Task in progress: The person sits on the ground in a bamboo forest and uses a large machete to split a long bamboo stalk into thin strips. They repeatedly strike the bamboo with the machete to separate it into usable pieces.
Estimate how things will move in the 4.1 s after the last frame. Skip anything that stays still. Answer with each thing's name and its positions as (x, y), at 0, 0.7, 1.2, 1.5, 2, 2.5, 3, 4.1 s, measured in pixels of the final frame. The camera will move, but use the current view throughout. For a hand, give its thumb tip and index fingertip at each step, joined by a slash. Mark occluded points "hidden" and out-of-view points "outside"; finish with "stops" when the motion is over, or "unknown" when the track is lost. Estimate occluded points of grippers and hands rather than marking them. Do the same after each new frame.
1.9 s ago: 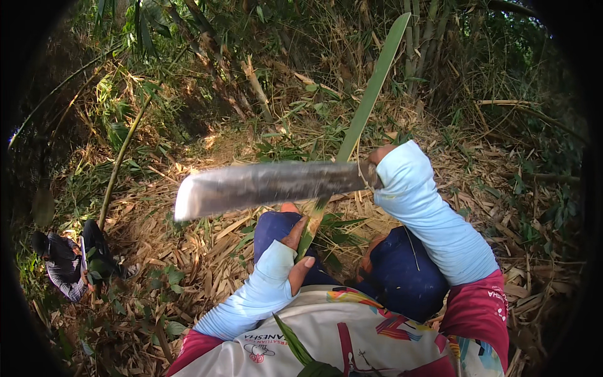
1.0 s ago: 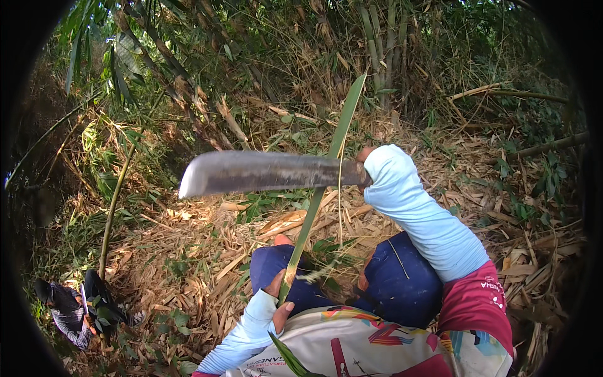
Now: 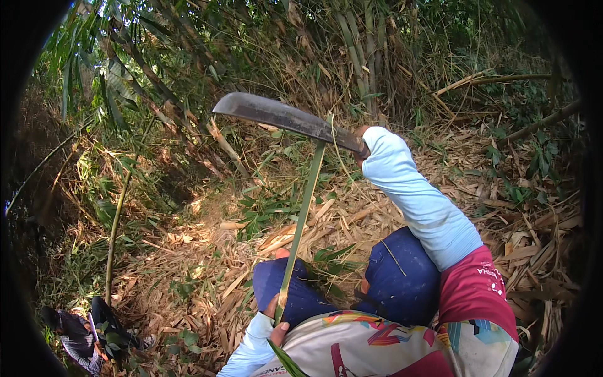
large steel machete: (301, 123) (365, 109) (278, 143) (261, 260) (265, 280) (268, 297) (269, 303) (265, 297)
split green bamboo strip: (305, 205) (295, 215) (285, 216) (287, 218) (297, 221) (299, 225) (300, 230) (296, 231)
left hand: (293, 323)/(280, 291) (283, 314)/(279, 287) (284, 271)/(290, 252) (299, 269)/(300, 254) (311, 272)/(314, 263) (326, 272)/(316, 258) (326, 273)/(314, 260) (319, 276)/(304, 244)
right hand: (356, 164)/(355, 154) (361, 149)/(372, 144) (329, 191)/(337, 179) (327, 235)/(320, 223) (327, 243)/(320, 231) (318, 246)/(319, 240) (319, 252)/(316, 243) (318, 254)/(318, 245)

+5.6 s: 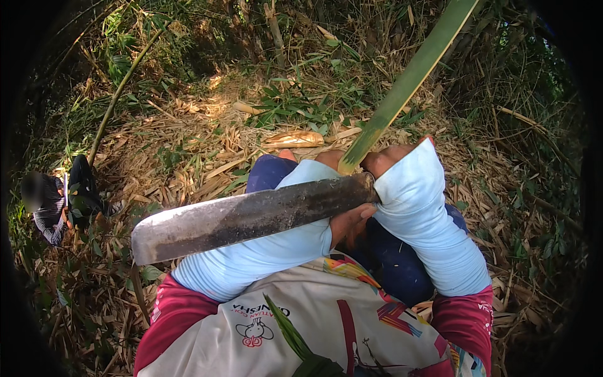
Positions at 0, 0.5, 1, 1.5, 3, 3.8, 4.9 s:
large steel machete: (273, 211) (273, 208) (266, 179) (266, 192) (267, 183) stops
left hand: (372, 218)/(358, 164) (370, 213)/(352, 169) (367, 200)/(355, 163) (366, 203)/(350, 154) (366, 201)/(354, 143) (359, 201)/(354, 170) (362, 205)/(356, 170)
right hand: (367, 184)/(372, 175) (362, 182)/(371, 170) (362, 175)/(368, 154) (359, 178)/(360, 160) (357, 185)/(365, 166) (356, 183)/(363, 166) (354, 187)/(366, 166)

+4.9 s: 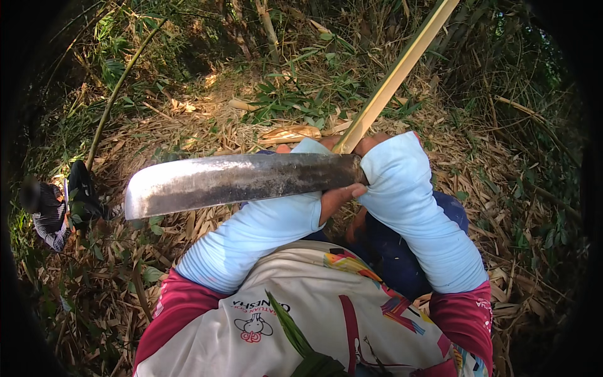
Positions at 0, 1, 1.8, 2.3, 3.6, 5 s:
large steel machete: (264, 176) (263, 158) (266, 154) (264, 163) (262, 151) (266, 163)
split green bamboo strip: (360, 126) (354, 118) (358, 116) (346, 118) (347, 109) (350, 113)
left hand: (359, 198)/(351, 162) (366, 180)/(356, 134) (366, 178)/(352, 140) (364, 182)/(341, 121) (364, 177)/(343, 117) (361, 182)/(331, 109)
right hand: (349, 180)/(361, 158) (353, 169)/(360, 151) (349, 165)/(362, 142) (352, 167)/(356, 150) (353, 162)/(358, 145) (351, 169)/(360, 148)

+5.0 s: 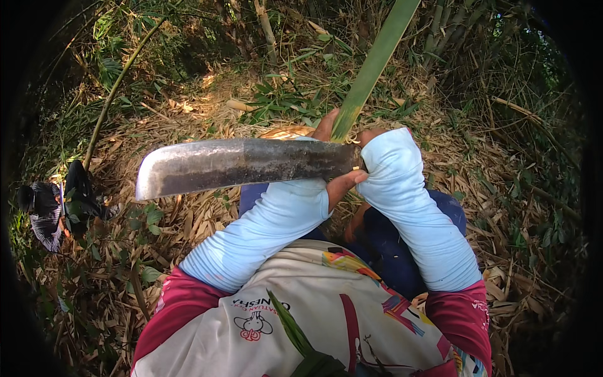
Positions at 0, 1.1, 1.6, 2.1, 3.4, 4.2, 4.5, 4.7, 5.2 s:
large steel machete: (266, 161) (266, 165) (269, 166) (266, 158) (264, 151) (265, 153) (266, 154) (267, 146) (267, 142)
split green bamboo strip: (350, 112) (359, 115) (362, 114) (349, 112) (349, 111) (356, 114) (357, 115) (357, 111) (349, 110)
left hand: (361, 180)/(331, 108) (363, 180)/(353, 139) (366, 176)/(355, 146) (362, 178)/(345, 144) (363, 172)/(346, 129) (355, 176)/(347, 153) (355, 177)/(342, 162) (357, 171)/(345, 155) (359, 170)/(340, 147)
right hand: (351, 167)/(359, 146) (344, 172)/(356, 143) (357, 158)/(361, 140) (351, 160)/(357, 147) (348, 165)/(356, 144) (344, 167)/(346, 157) (349, 165)/(355, 156) (352, 165)/(359, 151) (349, 159)/(356, 145)

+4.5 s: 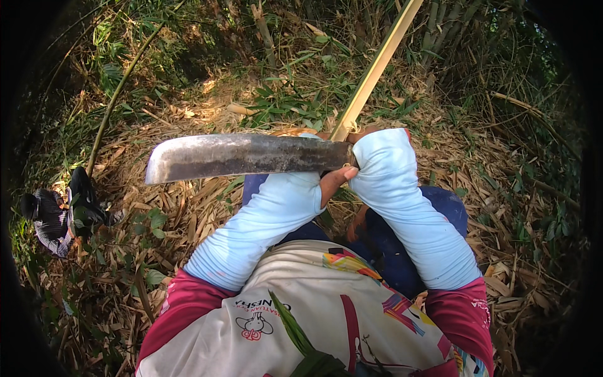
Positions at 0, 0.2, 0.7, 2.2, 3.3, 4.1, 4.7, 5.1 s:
large steel machete: (266, 155) (266, 147) (266, 143) (272, 120) (285, 124) (294, 109) (290, 128) (307, 103)
split green bamboo strip: (352, 113) (352, 109) (344, 109) (338, 104) (335, 109) (350, 103) (343, 109) (327, 130)
left hand: (352, 174)/(340, 160) (354, 168)/(342, 153) (355, 167)/(337, 146) (347, 150)/(338, 145) (335, 180)/(333, 159) (339, 183)/(315, 180) (326, 198)/(304, 187) (313, 207)/(310, 167)
right hand: (347, 163)/(353, 154) (350, 163)/(357, 149) (347, 157)/(353, 143) (353, 145)/(356, 137) (366, 155)/(360, 145) (380, 147)/(379, 135) (373, 152)/(371, 142) (389, 147)/(384, 139)

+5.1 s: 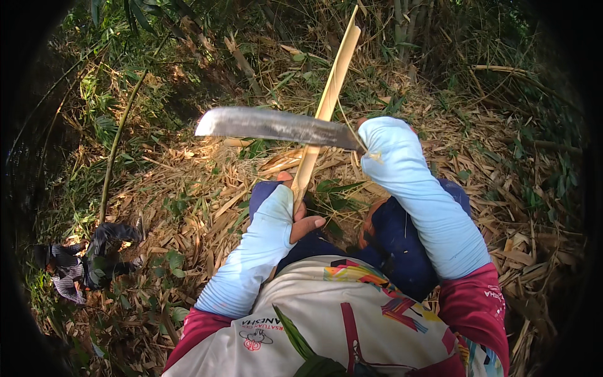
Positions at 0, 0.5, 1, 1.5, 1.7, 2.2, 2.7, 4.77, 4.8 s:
large steel machete: (290, 127) (393, 24) (418, 65) (425, 42) (423, 46) (286, 134) (279, 144) (273, 171) (271, 155)
split green bamboo strip: (314, 149) (320, 147) (332, 144) (319, 150) (318, 146) (317, 118) (324, 122) (321, 132) (323, 127)
left hand: (315, 224)/(306, 187) (311, 239)/(303, 203) (317, 242)/(319, 202) (303, 214)/(313, 186) (309, 206)/(310, 180) (316, 182)/(305, 154) (323, 189)/(309, 157) (324, 195)/(312, 166) (324, 196)/(311, 166)
right hand: (376, 152)/(370, 145) (413, 85)/(420, 77) (414, 106)/(420, 105) (408, 85)/(414, 81) (404, 86)/(413, 82) (364, 148)/(361, 137) (362, 148)/(357, 136) (356, 155)/(353, 145) (356, 150)/(354, 140)

